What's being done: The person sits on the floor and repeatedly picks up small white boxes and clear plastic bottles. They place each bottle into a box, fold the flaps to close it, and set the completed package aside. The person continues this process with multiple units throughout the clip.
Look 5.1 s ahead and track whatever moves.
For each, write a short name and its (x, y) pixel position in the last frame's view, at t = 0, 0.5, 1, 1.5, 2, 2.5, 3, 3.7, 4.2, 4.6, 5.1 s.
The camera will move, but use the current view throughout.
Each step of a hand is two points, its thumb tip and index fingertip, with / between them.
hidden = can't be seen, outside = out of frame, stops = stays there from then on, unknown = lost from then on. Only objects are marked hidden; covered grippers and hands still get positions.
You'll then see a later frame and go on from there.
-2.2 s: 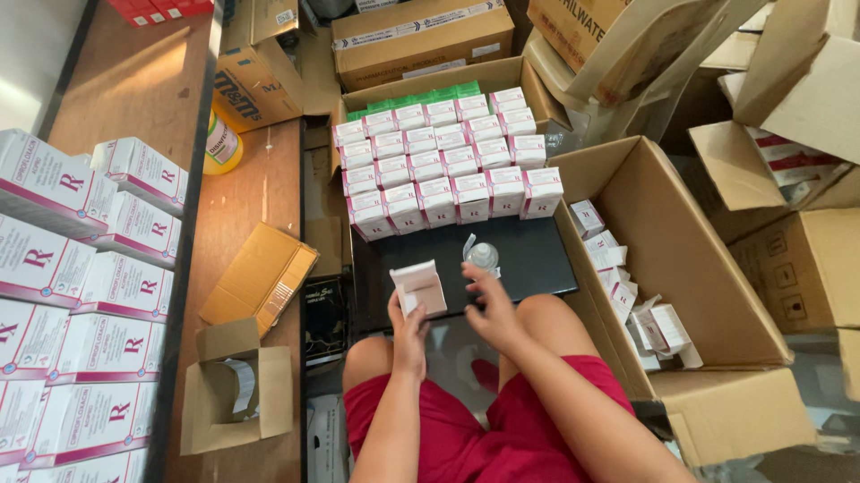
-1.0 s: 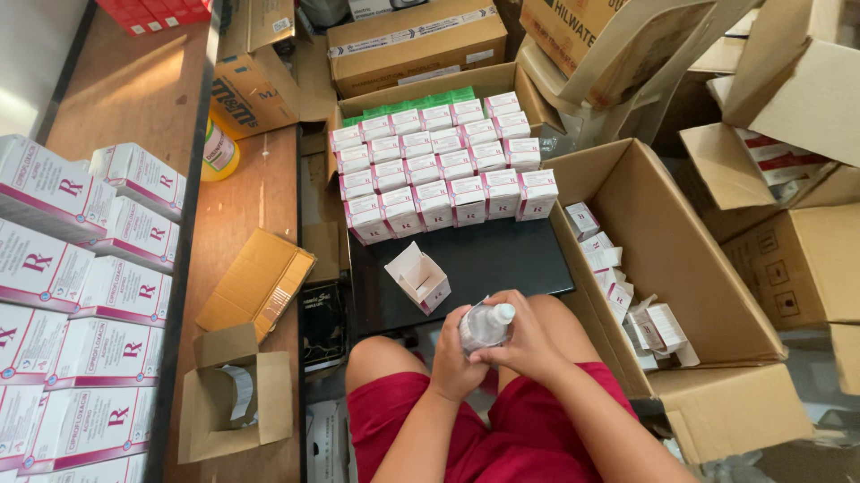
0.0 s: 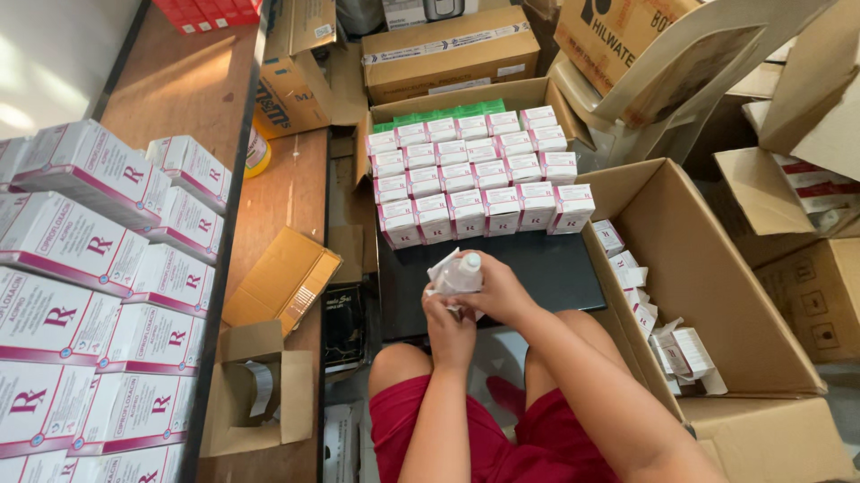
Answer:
white and pink medicine box: (446, 282) (456, 288) (452, 288) (462, 287) (465, 292) (457, 281) (464, 296) (466, 287) (469, 299) (429, 253) (411, 172)
clear plastic bottle: (461, 275) (461, 294) (454, 298) (461, 297) (468, 296) hidden hidden hidden hidden hidden hidden
left hand: (468, 304)/(448, 292) (471, 310)/(442, 293) (470, 313)/(440, 293) (467, 306)/(437, 290) (476, 307)/(450, 297) (475, 311)/(455, 289) (479, 311)/(440, 287) (475, 315)/(460, 282) (472, 316)/(457, 299) (434, 267)/(407, 240) (399, 185)/(412, 142)
right hand: (453, 302)/(454, 262) (475, 315)/(459, 277) (472, 313)/(464, 280) (468, 312)/(460, 286) (485, 295)/(483, 273) (476, 296)/(471, 267) (477, 311)/(470, 288) (478, 323)/(467, 292) (498, 330)/(485, 293) (492, 321)/(485, 297) (494, 317)/(490, 293)

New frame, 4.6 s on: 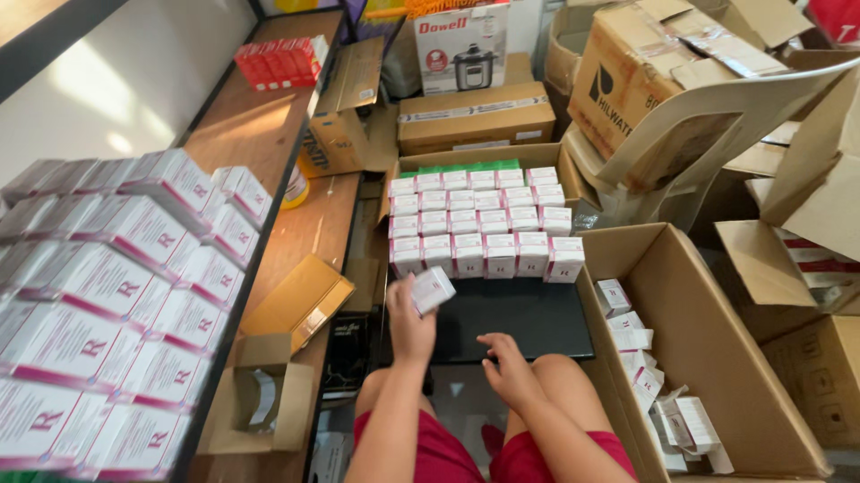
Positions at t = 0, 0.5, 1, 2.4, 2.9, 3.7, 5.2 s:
white and pink medicine box: (431, 290) (428, 212) (416, 220) stops
white and pink folding carton: hidden hidden hidden (602, 380) (597, 359) (632, 363) (436, 370)
white and pink folding carton: hidden hidden hidden hidden hidden (704, 375) (597, 325)
left hand: (433, 302)/(410, 274) (411, 225)/(426, 189) (529, 329)/(544, 311) (543, 354)/(551, 330) (542, 355)/(550, 332) (547, 360)/(554, 334) (418, 365)/(426, 345)
right hand: (485, 362)/(479, 337) (486, 358)/(484, 334) (536, 341)/(557, 321) (591, 417)/(622, 440) (619, 380)/(617, 384) (671, 392)/(675, 384) (602, 347)/(594, 345)

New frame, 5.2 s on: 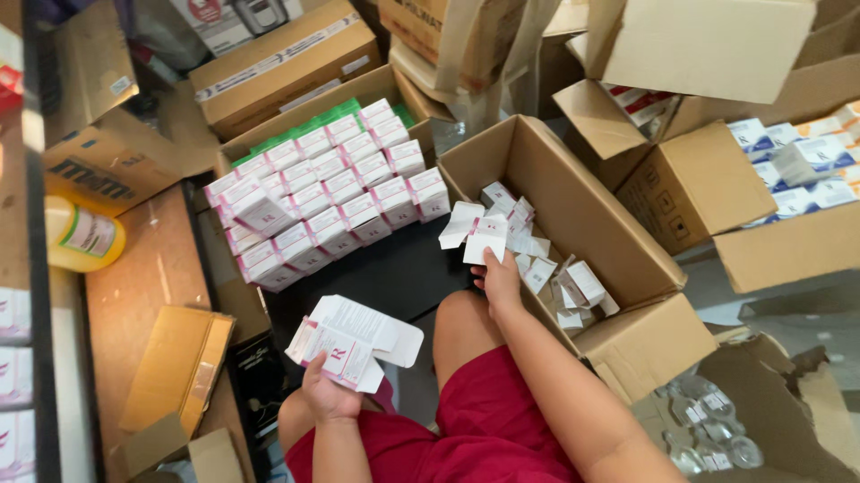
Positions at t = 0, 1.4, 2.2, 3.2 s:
white and pink folding carton: (349, 343) (433, 360) (414, 367) (415, 379)
left hand: (324, 353)/(327, 327) (435, 391)/(371, 336) (361, 363)/(383, 345) (405, 392)/(387, 357)
right hand: (488, 250)/(482, 251) (456, 396)/(451, 314) (485, 367)/(464, 344) (453, 433)/(445, 383)

